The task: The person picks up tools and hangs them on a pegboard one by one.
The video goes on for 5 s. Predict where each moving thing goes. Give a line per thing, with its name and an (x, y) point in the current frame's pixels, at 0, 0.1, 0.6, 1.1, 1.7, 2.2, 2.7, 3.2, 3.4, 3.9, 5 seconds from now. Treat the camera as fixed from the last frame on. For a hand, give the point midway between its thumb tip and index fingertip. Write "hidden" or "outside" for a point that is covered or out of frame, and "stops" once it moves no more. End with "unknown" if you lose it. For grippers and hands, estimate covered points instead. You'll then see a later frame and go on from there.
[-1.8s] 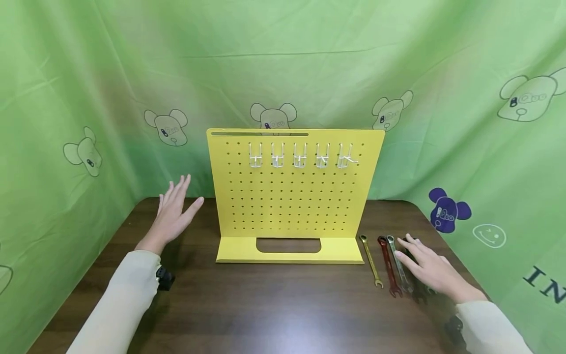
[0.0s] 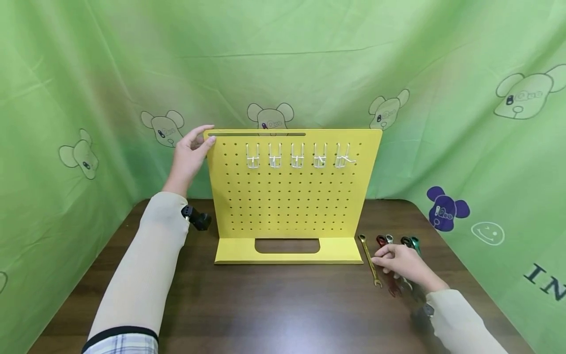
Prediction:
gold combination wrench: (370, 261) (370, 261) (370, 261) (370, 259) (375, 260) (376, 258) (373, 249) (343, 230) (325, 224) (283, 204) (260, 190)
right hand: (388, 260) (387, 261) (385, 261) (389, 262) (388, 262) (390, 259) (384, 249) (356, 233) (339, 226) (297, 206) (273, 192)

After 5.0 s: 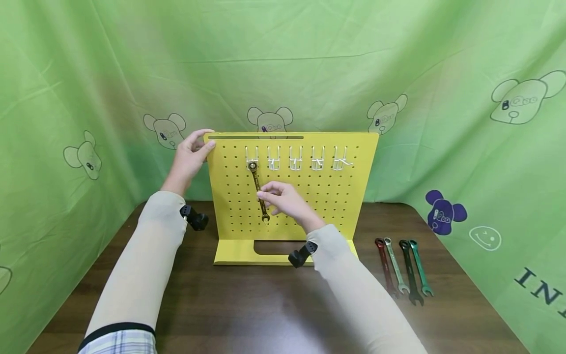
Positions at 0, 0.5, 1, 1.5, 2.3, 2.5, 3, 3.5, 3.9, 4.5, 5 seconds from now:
right hand: (272, 193) (267, 191) (273, 191) (282, 196) (334, 218) (351, 224) (382, 240) (399, 256) (402, 260) (398, 265) (402, 266)

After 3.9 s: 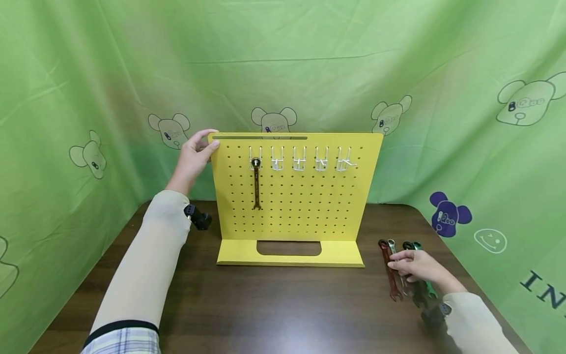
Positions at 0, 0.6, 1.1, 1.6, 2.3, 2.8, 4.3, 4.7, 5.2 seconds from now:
red combination wrench: (389, 269) (388, 270) (388, 268) (390, 267) (391, 264) (391, 258) (316, 215) (298, 203) (287, 197)
right hand: (405, 261) (401, 267) (405, 268) (401, 266) (402, 260) (400, 252) (327, 212) (309, 199) (298, 192)

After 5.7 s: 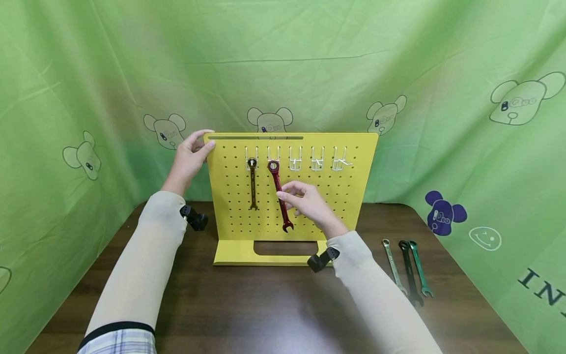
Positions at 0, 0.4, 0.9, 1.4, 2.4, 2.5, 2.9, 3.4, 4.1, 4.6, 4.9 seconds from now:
red combination wrench: (281, 197) (274, 193) (274, 191) stops
right hand: (293, 193) (289, 191) (288, 189) (293, 191) (320, 209) (325, 212) (352, 225) (385, 242) (405, 263) stops

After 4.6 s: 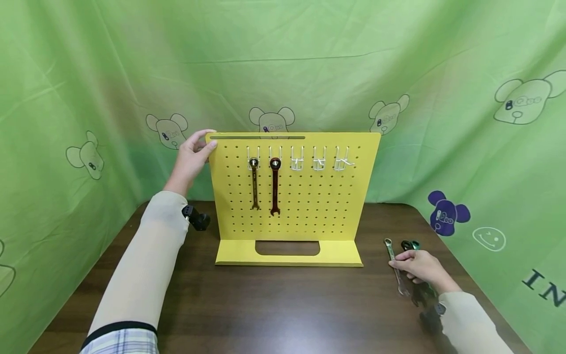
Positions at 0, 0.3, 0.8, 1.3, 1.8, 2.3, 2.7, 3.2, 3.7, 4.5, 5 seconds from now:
silver combination wrench: (395, 266) (394, 264) (395, 263) (396, 264) (396, 259) (389, 246) (372, 237) (341, 221) (317, 202) (304, 195) (300, 194)
right hand: (407, 264) (408, 266) (408, 266) (408, 262) (408, 258) (401, 245) (384, 236) (355, 222) (331, 203) (317, 195) (314, 195)

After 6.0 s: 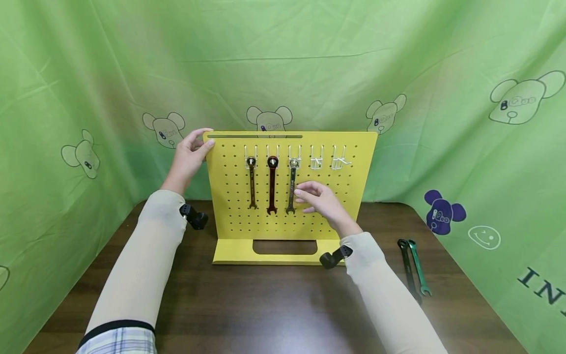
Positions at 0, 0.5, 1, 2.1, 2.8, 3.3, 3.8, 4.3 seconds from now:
right hand: (311, 190) (317, 194) (340, 207) (404, 238) (424, 261) (420, 264) stops

